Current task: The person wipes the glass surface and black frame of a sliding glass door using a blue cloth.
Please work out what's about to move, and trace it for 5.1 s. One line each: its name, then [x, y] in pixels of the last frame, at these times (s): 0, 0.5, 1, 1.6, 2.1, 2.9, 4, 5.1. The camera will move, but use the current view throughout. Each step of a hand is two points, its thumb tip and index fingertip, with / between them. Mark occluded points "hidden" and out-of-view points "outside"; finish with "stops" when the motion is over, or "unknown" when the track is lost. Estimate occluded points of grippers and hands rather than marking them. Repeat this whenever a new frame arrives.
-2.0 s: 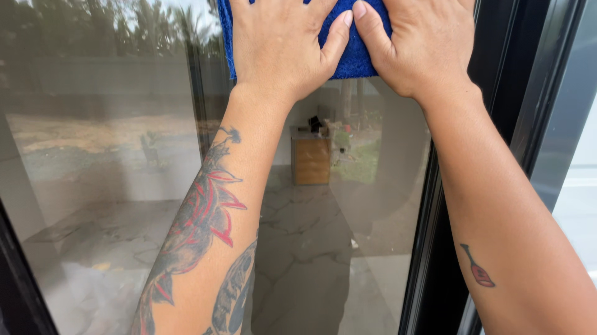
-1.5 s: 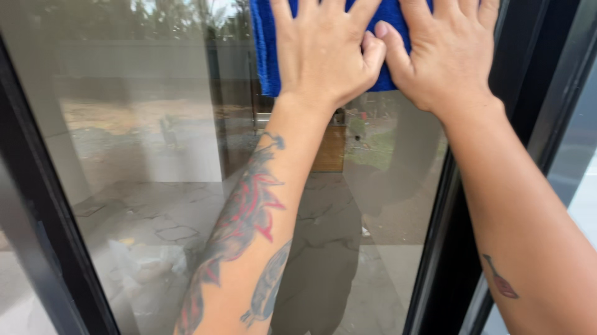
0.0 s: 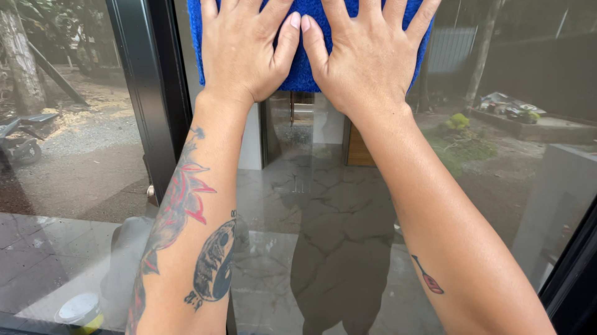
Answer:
blue microfiber cloth: [308, 37] [294, 54] [281, 69] [271, 94] [349, 92] [522, 105] [507, 181] [351, 176]

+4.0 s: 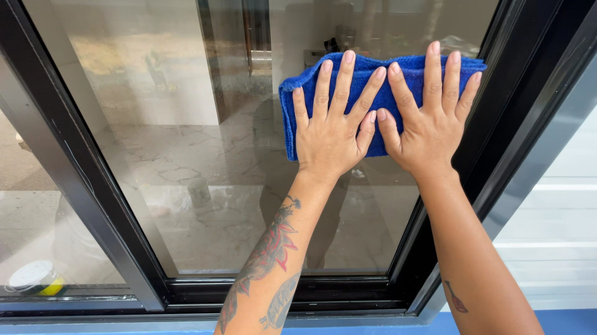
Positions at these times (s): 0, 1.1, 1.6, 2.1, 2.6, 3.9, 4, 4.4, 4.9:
blue microfiber cloth: [378, 105] [238, 108] [182, 107] [163, 110] [178, 150] [283, 156] [297, 157] [336, 157] [366, 160]
left hand: [374, 108]/[381, 70] [235, 114]/[230, 74] [183, 113]/[171, 73] [162, 118]/[149, 78] [177, 157]/[166, 124] [285, 162]/[282, 129] [298, 161]/[298, 129] [337, 161]/[340, 129] [371, 168]/[378, 138]
right hand: [380, 108]/[391, 65] [234, 112]/[240, 70] [178, 113]/[179, 70] [153, 119]/[154, 77] [177, 155]/[192, 116] [293, 160]/[294, 127] [308, 159]/[310, 127] [349, 159]/[351, 127] [380, 160]/[384, 128]

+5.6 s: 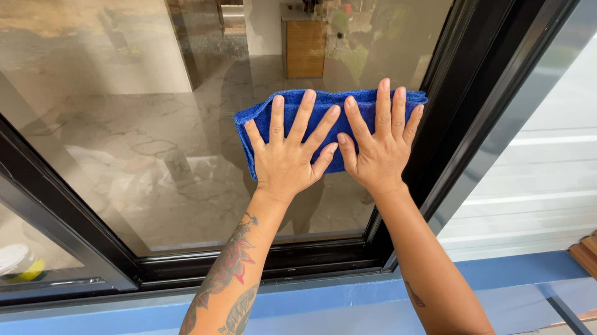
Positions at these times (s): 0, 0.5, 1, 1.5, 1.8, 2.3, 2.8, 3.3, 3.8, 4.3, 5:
blue microfiber cloth: [331, 132] [328, 164] [328, 172] [283, 178] [242, 181] [179, 184] [153, 187] [167, 207] [174, 217] [208, 218] [304, 212]
left hand: [338, 144]/[336, 109] [325, 174]/[330, 147] [323, 184]/[323, 156] [279, 190]/[277, 161] [241, 192]/[234, 162] [185, 196]/[172, 165] [160, 198]/[143, 168] [171, 218]/[157, 191] [177, 230]/[165, 205] [210, 227]/[205, 204] [298, 221]/[301, 199]
right hand: [341, 136]/[347, 99] [333, 168]/[338, 138] [333, 176]/[333, 148] [290, 182]/[291, 154] [250, 185]/[246, 158] [188, 188]/[177, 164] [156, 194]/[144, 167] [169, 214]/[160, 189] [180, 223]/[171, 203] [222, 223]/[214, 201] [315, 215]/[312, 194]

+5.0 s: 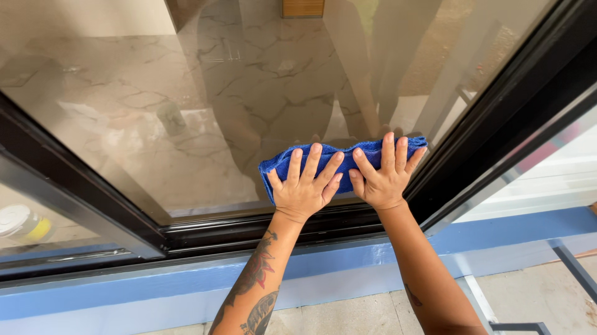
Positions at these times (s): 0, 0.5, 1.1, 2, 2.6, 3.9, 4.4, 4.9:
blue microfiber cloth: [341, 168] [365, 165] [358, 181] [347, 192] [310, 197] [206, 209] [180, 221] [115, 254]
left hand: [337, 178]/[343, 155] [362, 175]/[370, 152] [357, 191]/[362, 170] [343, 201]/[348, 184] [305, 204]/[309, 188] [207, 214]/[199, 198] [160, 241]/[164, 219] [106, 282]/[126, 263]
right hand: [351, 170]/[350, 148] [373, 168]/[374, 146] [365, 183]/[364, 164] [347, 204]/[346, 189] [311, 208]/[308, 193] [211, 227]/[198, 211] [178, 241]/[166, 217] [126, 281]/[126, 244]

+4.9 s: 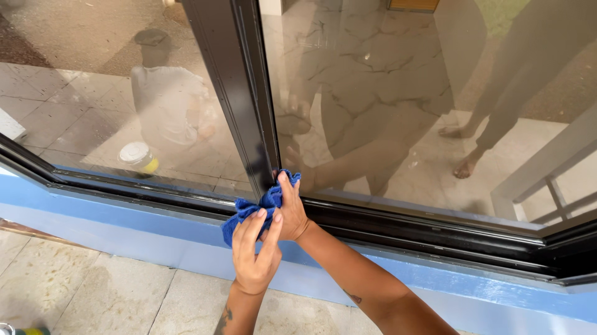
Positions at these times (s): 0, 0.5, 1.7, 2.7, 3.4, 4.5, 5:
blue microfiber cloth: [261, 207] [264, 256] [461, 285] [342, 220] [338, 215] [335, 215] [352, 215]
left hand: [257, 229]/[278, 218] [265, 273]/[282, 263] [360, 246]/[399, 258] [296, 207]/[282, 212] [299, 202]/[286, 208] [311, 212]/[317, 208] [333, 217]/[336, 215]
right hand: [255, 232]/[268, 201] [277, 260]/[279, 228] [546, 304]/[543, 290] [390, 225]/[399, 218] [383, 221]/[394, 230] [359, 223]/[350, 215] [377, 223]/[366, 217]

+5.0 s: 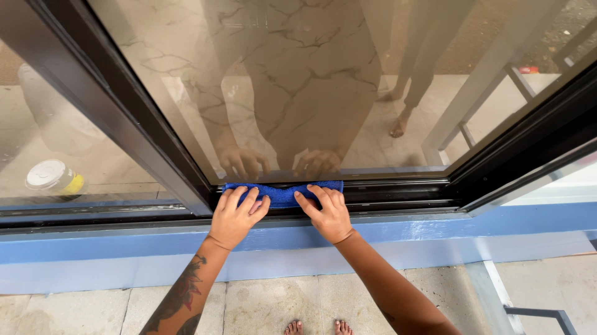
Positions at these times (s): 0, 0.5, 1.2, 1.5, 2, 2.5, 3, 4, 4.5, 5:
blue microfiber cloth: [282, 195] [336, 190] [408, 191] [417, 191] [394, 190] [325, 193] [259, 196] [375, 190] [420, 188] [440, 182]
left hand: [262, 201]/[266, 198] [316, 198]/[320, 196] [389, 195]/[393, 194] [403, 194]/[409, 191] [373, 194]/[380, 191] [303, 199]/[308, 193] [233, 197]/[236, 193] [354, 195]/[356, 191] [402, 192]/[404, 190] [408, 197]/[416, 192]
right hand: [308, 198]/[297, 194] [361, 195]/[349, 191] [432, 195]/[422, 189] [443, 195]/[433, 189] [410, 195]/[407, 187] [343, 198]/[340, 190] [284, 204]/[271, 194] [395, 194]/[396, 187] [437, 190]/[448, 193] [461, 175]/[465, 177]

